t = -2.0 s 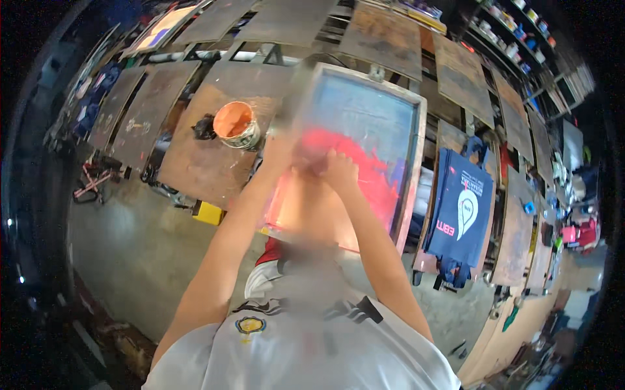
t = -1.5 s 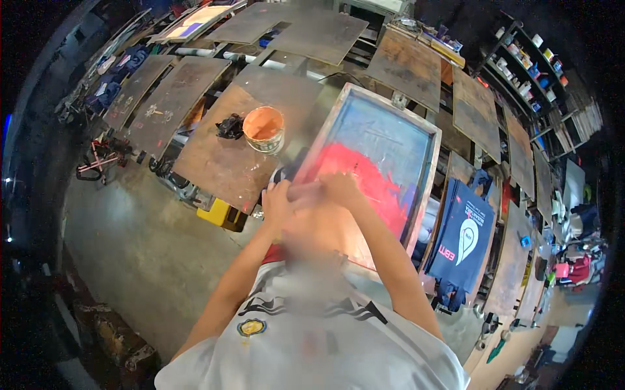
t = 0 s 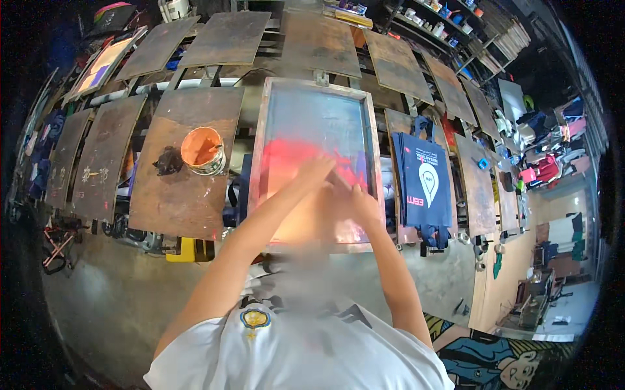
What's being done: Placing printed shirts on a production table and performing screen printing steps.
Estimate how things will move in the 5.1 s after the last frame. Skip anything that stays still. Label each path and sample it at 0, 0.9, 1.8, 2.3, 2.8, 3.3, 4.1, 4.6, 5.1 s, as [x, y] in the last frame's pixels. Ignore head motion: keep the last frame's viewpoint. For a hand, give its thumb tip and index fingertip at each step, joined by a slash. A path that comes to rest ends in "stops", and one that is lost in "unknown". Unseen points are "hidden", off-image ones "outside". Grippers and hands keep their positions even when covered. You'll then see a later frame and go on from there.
wooden squeegee: [338, 183] [273, 190] [273, 193] [272, 199] [271, 192] [278, 184] [273, 200] [285, 183] [278, 195]
left hand: [328, 185]/[331, 163] [271, 199]/[254, 186] [275, 203]/[256, 191] [274, 207]/[256, 196] [273, 202]/[255, 194] [280, 194]/[261, 185] [272, 207]/[256, 194] [282, 192]/[267, 179] [275, 201]/[261, 185]
right hand: [340, 202]/[355, 193] [288, 197]/[291, 181] [292, 199]/[289, 185] [292, 200]/[288, 185] [289, 190]/[287, 181] [295, 188]/[290, 174] [293, 199]/[289, 187] [301, 193]/[299, 174] [295, 204]/[296, 185]

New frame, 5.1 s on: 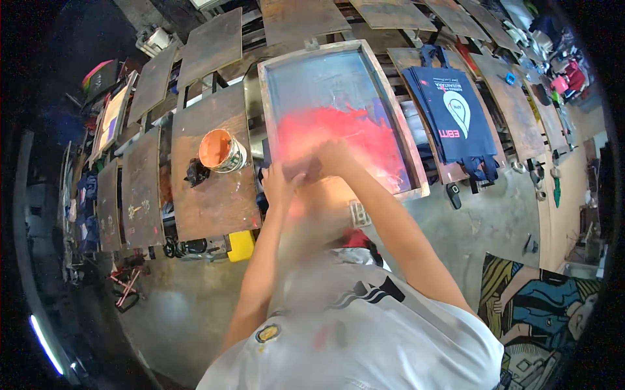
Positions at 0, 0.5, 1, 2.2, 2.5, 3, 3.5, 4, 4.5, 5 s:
wooden squeegee: [303, 170] [308, 165] [322, 194] [315, 190] [314, 194] [312, 178] [309, 187] [315, 179] [322, 184] [314, 179]
left hand: [301, 176]/[282, 165] [302, 174]/[286, 158] [312, 204]/[308, 185] [311, 204]/[303, 184] [310, 206]/[300, 185] [311, 189]/[302, 171] [302, 199]/[294, 181] [305, 189]/[303, 170] [310, 191]/[311, 175] [305, 188]/[298, 169]
right hand: [323, 173]/[318, 154] [326, 174]/[330, 156] [335, 199]/[335, 184] [333, 187]/[331, 179] [334, 190]/[329, 184] [333, 175]/[329, 168] [326, 189]/[324, 180] [334, 182]/[332, 175] [340, 196]/[340, 185] [333, 181]/[330, 168]

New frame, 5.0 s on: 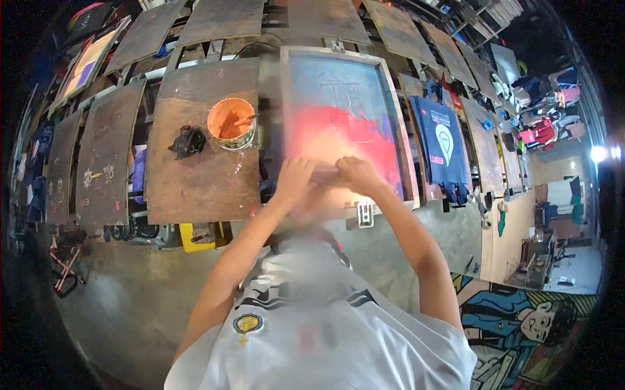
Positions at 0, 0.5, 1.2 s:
wooden squeegee: [325, 175] [322, 178] [339, 207]
left hand: [315, 183]/[315, 163] [311, 185]/[311, 167] [328, 215]/[328, 202]
right hand: [341, 182]/[341, 169] [338, 184]/[338, 172] [355, 206]/[354, 199]

